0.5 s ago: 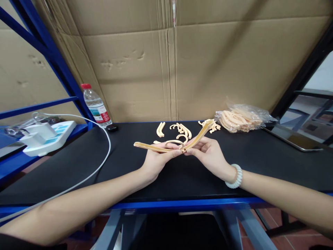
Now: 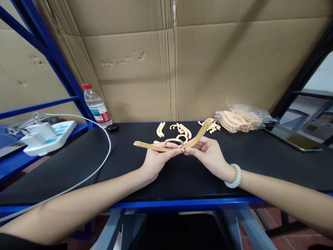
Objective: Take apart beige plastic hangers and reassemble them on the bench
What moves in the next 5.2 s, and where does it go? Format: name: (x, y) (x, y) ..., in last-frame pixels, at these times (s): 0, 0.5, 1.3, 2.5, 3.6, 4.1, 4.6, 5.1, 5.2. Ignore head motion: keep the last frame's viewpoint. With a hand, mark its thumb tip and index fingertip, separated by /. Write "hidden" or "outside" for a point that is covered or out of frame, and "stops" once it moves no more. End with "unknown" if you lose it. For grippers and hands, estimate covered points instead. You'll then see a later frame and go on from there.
left hand: (182, 151)/(180, 149) (182, 150)/(179, 148) (182, 151)/(179, 148) (172, 143)/(169, 142) (159, 155)/(161, 156) (160, 153)/(162, 153) (167, 156)/(172, 149) (167, 151)/(173, 149) (167, 150)/(173, 149)
right hand: (185, 151)/(185, 146) (185, 151)/(185, 145) (184, 154)/(183, 148) (205, 152)/(200, 148) (211, 154)/(208, 152) (209, 152)/(209, 152) (208, 153)/(203, 146) (206, 149)/(203, 147) (206, 148)/(204, 147)

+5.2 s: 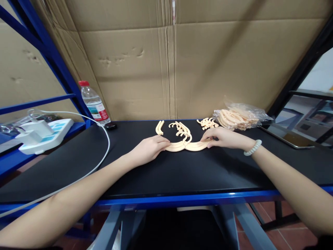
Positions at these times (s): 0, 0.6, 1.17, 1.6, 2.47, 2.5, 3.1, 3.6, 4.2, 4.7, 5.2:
curved beige hanger arm: (161, 128) (161, 128) (161, 128) (161, 128) (161, 128) (161, 128) (161, 128) (161, 128) (161, 128) (161, 128) (161, 120)
beige hanger hook: (180, 126) (180, 126) (180, 126) (180, 126) (180, 126) (180, 126) (180, 126) (180, 126) (180, 126) (180, 126) (185, 120)
left hand: (166, 148)/(172, 147) (167, 148)/(173, 146) (167, 148)/(172, 146) (167, 146)/(173, 144) (164, 148)/(170, 144) (164, 148)/(170, 144) (164, 146)/(170, 144) (163, 147)/(169, 145) (162, 146)/(169, 140) (162, 126)/(160, 127) (168, 129)/(165, 125)
right hand: (205, 146)/(202, 144) (194, 143)/(188, 143) (207, 153)/(200, 141) (206, 148)/(201, 141) (207, 148)/(203, 141) (207, 149)/(203, 141) (205, 148)/(200, 142) (204, 148)/(199, 142) (203, 145)/(198, 138) (176, 125)/(180, 125) (177, 127)/(179, 126)

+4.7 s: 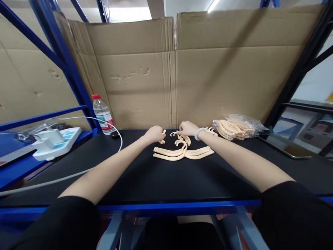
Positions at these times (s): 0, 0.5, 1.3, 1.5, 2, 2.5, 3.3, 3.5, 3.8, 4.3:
curved beige hanger arm: (163, 135) (164, 129) (166, 119) (171, 122) (168, 140) (170, 149) (169, 153) (170, 154) stops
beige hanger hook: (180, 135) (185, 129) (195, 121) (196, 121) (199, 133) (193, 136) (192, 140) (191, 140) (190, 142) (191, 143)
left hand: (165, 135)/(163, 135) (170, 137)/(168, 133) (167, 123)/(167, 125) (173, 125)/(171, 125) (178, 146)/(173, 143) (182, 155)/(178, 151) (181, 156)/(179, 154) (182, 157)/(179, 155) (183, 159)/(180, 158) (184, 160)/(182, 159)
right hand: (178, 134)/(181, 134) (179, 135)/(181, 135) (193, 123)/(199, 128) (193, 124)/(198, 130) (192, 141)/(196, 143) (191, 147)/(193, 149) (191, 151)/(190, 152) (189, 152)/(189, 152) (188, 154)/(188, 154) (189, 155)/(188, 155)

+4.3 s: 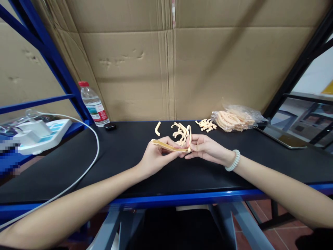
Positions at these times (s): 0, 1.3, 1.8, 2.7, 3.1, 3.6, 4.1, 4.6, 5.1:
curved beige hanger arm: (169, 147) (167, 145) (164, 143) (156, 135) (161, 132) (170, 133) (152, 137) (154, 140) (155, 139)
beige hanger hook: (190, 135) (193, 134) (194, 133) (170, 128) (174, 130) (173, 146) (185, 154) (185, 145) (189, 146)
curved beige hanger arm: hidden hidden hidden (185, 128) (189, 129) (196, 114) (197, 114) (189, 124) (190, 122)
left hand: (182, 152)/(180, 151) (182, 151)/(176, 149) (180, 147)/(175, 148) (172, 138)/(168, 137) (173, 135)/(174, 142) (174, 138)/(170, 149) (174, 136)/(162, 138) (176, 145)/(169, 141) (177, 146)/(170, 143)
right hand: (188, 147)/(187, 147) (185, 145)/(190, 145) (186, 144)/(189, 145) (187, 131)/(189, 132) (192, 132)/(195, 135) (197, 120)/(197, 120) (196, 120)/(195, 122) (191, 130)/(189, 134) (189, 129)/(189, 133)

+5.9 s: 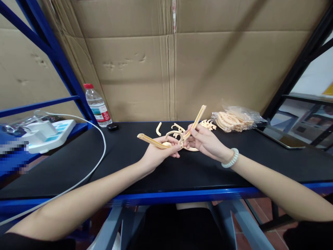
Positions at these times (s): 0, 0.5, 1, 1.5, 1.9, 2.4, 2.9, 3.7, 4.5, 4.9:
curved beige hanger arm: (157, 144) (157, 142) (157, 140) (157, 142) (157, 143) (155, 142) (155, 139) (168, 144) stops
beige hanger hook: (177, 134) (176, 133) (174, 131) (174, 137) (173, 141) (173, 134) (173, 131) (183, 136) (187, 138) (188, 138)
curved beige hanger arm: (196, 124) (187, 126) (186, 125) (187, 128) (188, 131) (190, 131) (195, 131) (197, 143) stops
left hand: (183, 147)/(179, 146) (182, 147)/(180, 146) (181, 147)/(178, 146) (181, 152)/(179, 151) (182, 155)/(181, 152) (179, 148)/(176, 146) (180, 145)/(175, 144) (162, 148)/(160, 143) (161, 152)/(166, 149) (162, 150)/(171, 146)
right hand: (190, 129)/(189, 131) (185, 135)/(179, 131) (185, 142)/(179, 133) (184, 144)/(180, 138) (184, 147)/(183, 145) (182, 148)/(184, 143) (182, 146)/(186, 141) (206, 148)/(208, 144) (206, 149)/(204, 145) (206, 149)/(198, 141)

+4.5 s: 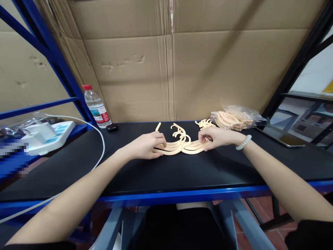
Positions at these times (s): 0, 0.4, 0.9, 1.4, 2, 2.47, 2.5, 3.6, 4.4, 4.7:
curved beige hanger arm: (158, 128) (158, 128) (158, 128) (158, 128) (158, 128) (158, 128) (158, 128) (158, 128) (162, 122) (164, 117)
beige hanger hook: (177, 128) (177, 128) (177, 128) (177, 128) (177, 128) (177, 128) (177, 128) (177, 128) (178, 124) (177, 121)
left hand: (160, 152)/(165, 149) (162, 150)/(170, 146) (164, 147)/(172, 142) (159, 133)/(163, 131) (153, 131)/(158, 131) (154, 133)/(158, 132) (154, 133)/(158, 132) (159, 130)/(158, 126) (164, 126)/(162, 117) (167, 119)/(168, 119)
right hand: (206, 149)/(203, 145) (205, 149)/(197, 141) (205, 148)/(198, 139) (204, 136)/(201, 133) (207, 126)/(203, 131) (205, 128)/(202, 132) (205, 128)/(202, 132) (181, 125)/(183, 126) (180, 128)/(182, 127) (178, 124)/(181, 125)

